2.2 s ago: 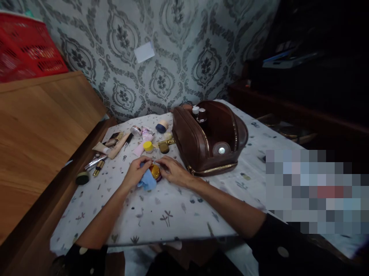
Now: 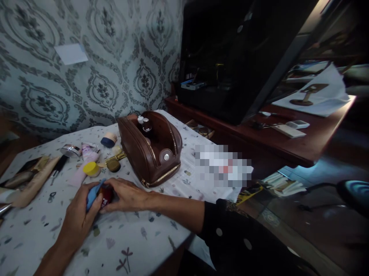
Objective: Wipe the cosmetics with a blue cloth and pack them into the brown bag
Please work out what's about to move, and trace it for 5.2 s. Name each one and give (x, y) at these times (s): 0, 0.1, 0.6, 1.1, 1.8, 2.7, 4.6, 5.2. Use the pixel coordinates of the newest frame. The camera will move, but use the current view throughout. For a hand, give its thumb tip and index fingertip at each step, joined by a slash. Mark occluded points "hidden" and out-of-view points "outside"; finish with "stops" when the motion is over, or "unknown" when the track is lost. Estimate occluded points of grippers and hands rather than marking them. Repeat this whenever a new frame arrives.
blue cloth: (93, 195) (94, 195) (99, 195) (97, 190) (90, 192) (91, 192) (98, 190) (85, 192)
dark red jar with gold lid: (106, 195) (107, 194) (112, 190) (110, 191) (108, 188) (107, 198) (112, 187) (100, 194)
left hand: (102, 194)/(101, 186) (101, 194)/(99, 187) (104, 198)/(104, 190) (100, 186)/(107, 180) (81, 185)/(98, 176) (97, 187)/(100, 190) (106, 195)/(100, 176) (88, 191)/(98, 186)
right hand: (100, 216)/(101, 189) (101, 215)/(102, 189) (104, 208)/(108, 189) (101, 208)/(105, 189) (106, 201)/(103, 180) (101, 216)/(101, 195) unknown

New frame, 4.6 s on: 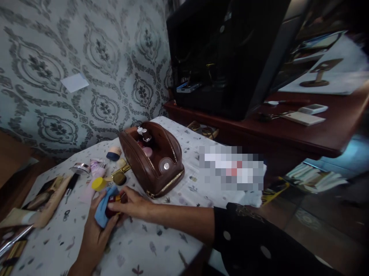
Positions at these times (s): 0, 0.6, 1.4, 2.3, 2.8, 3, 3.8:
blue cloth: (104, 207) (91, 210) (99, 213) (95, 207) (107, 203) (100, 208) (96, 208)
dark red jar with gold lid: (117, 202) (106, 211) (111, 216) (114, 208) (118, 203) (110, 205) (107, 200)
left hand: (112, 212)/(105, 193) (94, 209)/(105, 202) (105, 212)/(105, 201) (101, 201)/(104, 203) (121, 210)/(109, 190) (116, 208)/(106, 193) (93, 200)/(99, 196)

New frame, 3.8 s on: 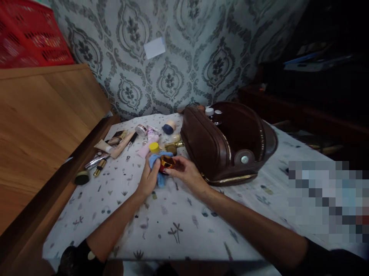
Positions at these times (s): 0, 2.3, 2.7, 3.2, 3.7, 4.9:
blue cloth: (157, 165) hidden hidden hidden hidden (179, 153)
dark red jar with gold lid: (167, 163) (217, 149) (258, 115) (227, 132) (217, 142) (215, 142)
right hand: (164, 170)/(169, 161) (207, 162)/(207, 136) (245, 125)/(254, 108) (225, 140)/(224, 127) (215, 147)/(217, 143) (211, 145)/(212, 142)

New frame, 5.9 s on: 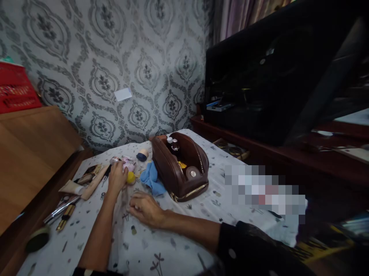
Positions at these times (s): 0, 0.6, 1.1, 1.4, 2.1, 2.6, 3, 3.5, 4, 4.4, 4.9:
blue cloth: (152, 179) (152, 179) (152, 179) (152, 179) (152, 179) (130, 164) (145, 173) (142, 173) stops
long peach tube: (95, 182) (95, 182) (95, 182) (95, 182) (95, 182) (95, 182) (95, 182) (95, 182) (113, 176) (105, 180) (105, 180)
short cream tube: (72, 188) (72, 188) (72, 188) (72, 188) (72, 188) (72, 188) (72, 188) (72, 188) (72, 188) (68, 187) (80, 184)
left hand: (126, 167)/(127, 164) (126, 173)/(126, 170) (126, 173)/(127, 173) (124, 172)/(125, 175) (140, 170)/(140, 163) (125, 164)/(123, 165) (140, 169)/(140, 167) (120, 168)/(117, 164) (108, 173)/(108, 176) (89, 185)/(86, 184) (94, 184)/(95, 180)
right hand: (127, 210)/(135, 213) (132, 203)/(137, 208) (133, 202)/(138, 207) (134, 200)/(138, 207) (133, 204)/(136, 211) (131, 212)/(137, 219) stops

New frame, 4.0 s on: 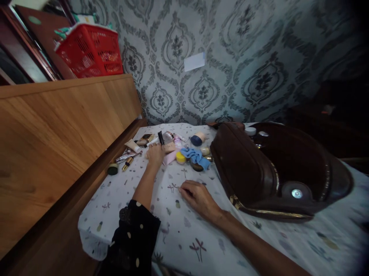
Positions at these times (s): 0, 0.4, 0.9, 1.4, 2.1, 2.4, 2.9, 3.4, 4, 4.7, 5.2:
plain pink tube: (170, 157) (170, 157) (170, 157) (170, 157) (170, 157) (170, 157) (170, 157) (171, 159) (172, 160) (176, 163) (176, 163)
long peach tube: (166, 149) (161, 150) (161, 150) (161, 150) (161, 150) (161, 150) (162, 151) (172, 159) (156, 168) stops
left hand: (161, 145)/(160, 147) (144, 148)/(142, 147) (148, 149)/(149, 146) (150, 147)/(148, 145) (135, 148)/(130, 148) (142, 147)/(140, 144) (172, 151)/(172, 143) (173, 154)/(169, 159) (169, 156)/(164, 159) (178, 153)/(176, 155) (159, 152)/(156, 149)

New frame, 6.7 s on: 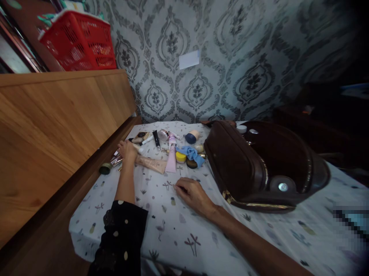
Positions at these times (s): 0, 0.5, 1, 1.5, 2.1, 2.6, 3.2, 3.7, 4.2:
blue cloth: (191, 155) (191, 155) (191, 155) (191, 155) (191, 155) (191, 155) (191, 155) (191, 155) (169, 139)
plain pink tube: (171, 160) (170, 164) (172, 169) (171, 168) (170, 166) (173, 171) (174, 175) (179, 169) (187, 169)
right hand: (175, 185)/(179, 195) (175, 185)/(179, 194) (178, 181)/(176, 174) (179, 183)/(173, 179) (176, 187)/(169, 179) (176, 186)/(172, 185) (181, 182)/(176, 170) (186, 172)/(183, 169) (185, 171)/(184, 168)

